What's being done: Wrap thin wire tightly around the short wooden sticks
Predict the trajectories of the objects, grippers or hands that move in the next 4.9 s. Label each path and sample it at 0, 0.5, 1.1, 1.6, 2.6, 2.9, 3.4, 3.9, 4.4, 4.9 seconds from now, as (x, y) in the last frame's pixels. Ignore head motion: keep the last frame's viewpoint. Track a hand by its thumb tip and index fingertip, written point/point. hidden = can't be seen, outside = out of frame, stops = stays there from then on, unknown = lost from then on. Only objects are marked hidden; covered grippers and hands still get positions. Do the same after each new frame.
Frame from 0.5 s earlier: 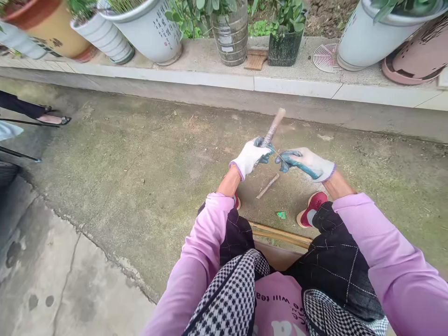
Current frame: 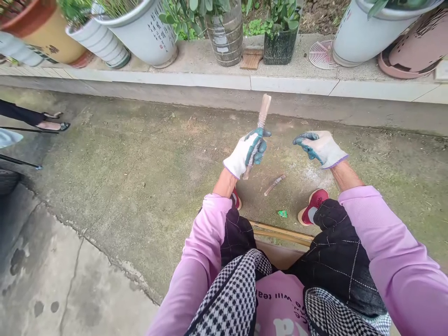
long thick wooden stick wound with wire: (256, 138) (259, 149) (254, 137) (251, 126) (265, 151) (261, 142) (240, 124) (276, 164) (268, 146) (255, 135)
short thin wooden stick: (274, 185) (282, 186) (290, 184) (265, 179) (303, 178) (289, 183) (262, 191) (287, 179) (278, 179) (269, 179)
left hand: (271, 129)/(271, 139) (266, 157)/(263, 155) (257, 125)/(258, 122) (256, 120)/(249, 117) (269, 155)/(269, 153) (264, 126)/(266, 130) (250, 117)/(245, 119) (284, 168)/(281, 163) (276, 139)/(271, 140) (253, 118)/(255, 120)
right hand: (291, 142)/(296, 143) (291, 145)/(295, 148) (270, 159)/(274, 161) (265, 170)/(265, 173) (287, 154)/(283, 158) (287, 152)/(280, 153) (274, 177)/(273, 179) (298, 148)/(297, 151) (283, 154)/(279, 156) (273, 157)/(271, 159)

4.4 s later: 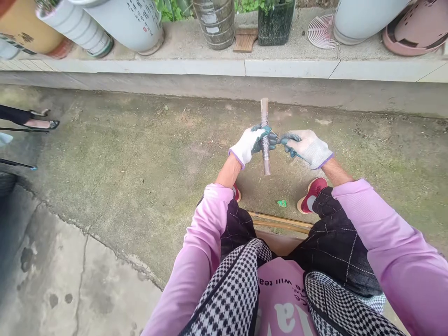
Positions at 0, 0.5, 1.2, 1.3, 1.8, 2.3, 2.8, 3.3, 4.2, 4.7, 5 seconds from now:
long thick wooden stick wound with wire: (265, 136) (251, 125) (267, 122) (269, 124) (288, 119) (283, 161) (286, 125) (285, 163) (286, 147) (289, 156) (287, 163)
short thin wooden stick: (277, 170) (267, 170) (265, 172) (266, 172) (263, 162) (258, 163) (259, 165) (255, 166) (253, 168) (253, 180) (252, 180)
left hand: (274, 128)/(269, 129) (249, 106)/(252, 109) (274, 110)/(273, 124) (276, 110)/(275, 126) (275, 139)/(275, 143) (262, 143)/(265, 143) (276, 149)/(280, 147) (268, 145)/(270, 145) (267, 136)/(267, 136) (270, 135)/(269, 135) (271, 138)/(271, 137)
right hand: (281, 143)/(277, 146) (271, 148)/(269, 150) (266, 150)/(268, 151) (273, 143)/(268, 152) (284, 136)/(290, 136) (298, 166)/(299, 165) (290, 139)/(295, 142) (293, 169)/(302, 166) (296, 155)/(302, 155) (298, 163)/(306, 161) (296, 169)/(304, 165)

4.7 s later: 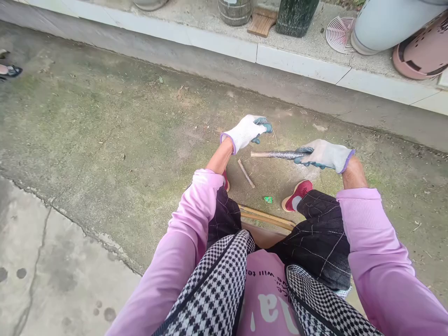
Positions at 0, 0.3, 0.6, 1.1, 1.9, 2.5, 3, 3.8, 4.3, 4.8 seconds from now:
long thick wooden stick wound with wire: (285, 155) (282, 161) (294, 123) (287, 157) (291, 143) (290, 115) (286, 156) (285, 136) (277, 151) (288, 128)
left hand: (271, 131)/(270, 131) (272, 134)/(271, 133) (282, 159)/(285, 161) (268, 135)/(267, 136) (274, 145)/(275, 145) (279, 150)/(282, 149) (267, 141)/(267, 140) (270, 140)/(271, 141) (273, 139)/(273, 139) (278, 153)/(276, 155)
right hand: (292, 163)/(300, 163) (291, 168)/(298, 166) (294, 141)/(299, 141) (295, 164)/(301, 163) (302, 152)/(306, 152) (294, 135)/(295, 134) (295, 165)/(298, 164) (294, 145)/(297, 144) (285, 163)/(285, 159) (290, 140)/(294, 140)

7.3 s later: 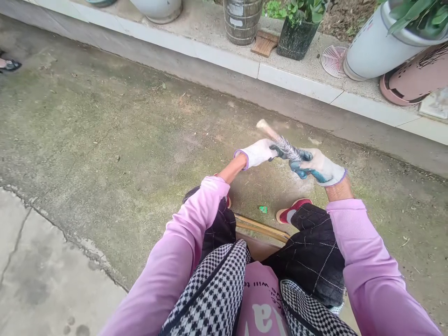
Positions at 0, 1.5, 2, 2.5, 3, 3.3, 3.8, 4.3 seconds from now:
long thick wooden stick wound with wire: (287, 148) (289, 149) (287, 163) (290, 146) (282, 169) (294, 134) (303, 137) (280, 168)
left hand: (275, 157)/(277, 159) (274, 157)/(279, 160) (273, 151)/(274, 149) (278, 165)/(280, 167) (275, 159)/(279, 159) (281, 160)/(285, 162) (281, 165)/(287, 167) (272, 150)/(278, 151)
right hand: (288, 168)/(285, 161) (298, 161)/(299, 159) (292, 179)/(291, 171) (298, 158)/(299, 155) (289, 182)/(290, 177) (291, 156)/(297, 150) (304, 152)/(307, 149) (288, 183)/(287, 177)

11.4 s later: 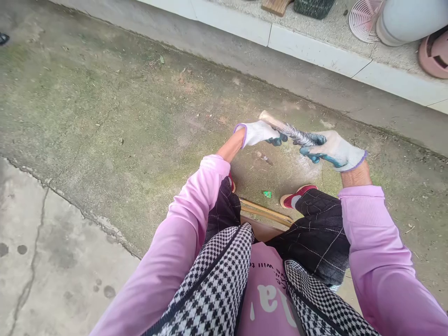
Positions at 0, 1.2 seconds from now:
long thick wooden stick wound with wire: (295, 133) (376, 84)
short thin wooden stick: (264, 158) (266, 142)
left hand: (277, 141)/(283, 141) (286, 115)/(284, 119)
right hand: (298, 154)/(300, 147) (341, 111)/(351, 108)

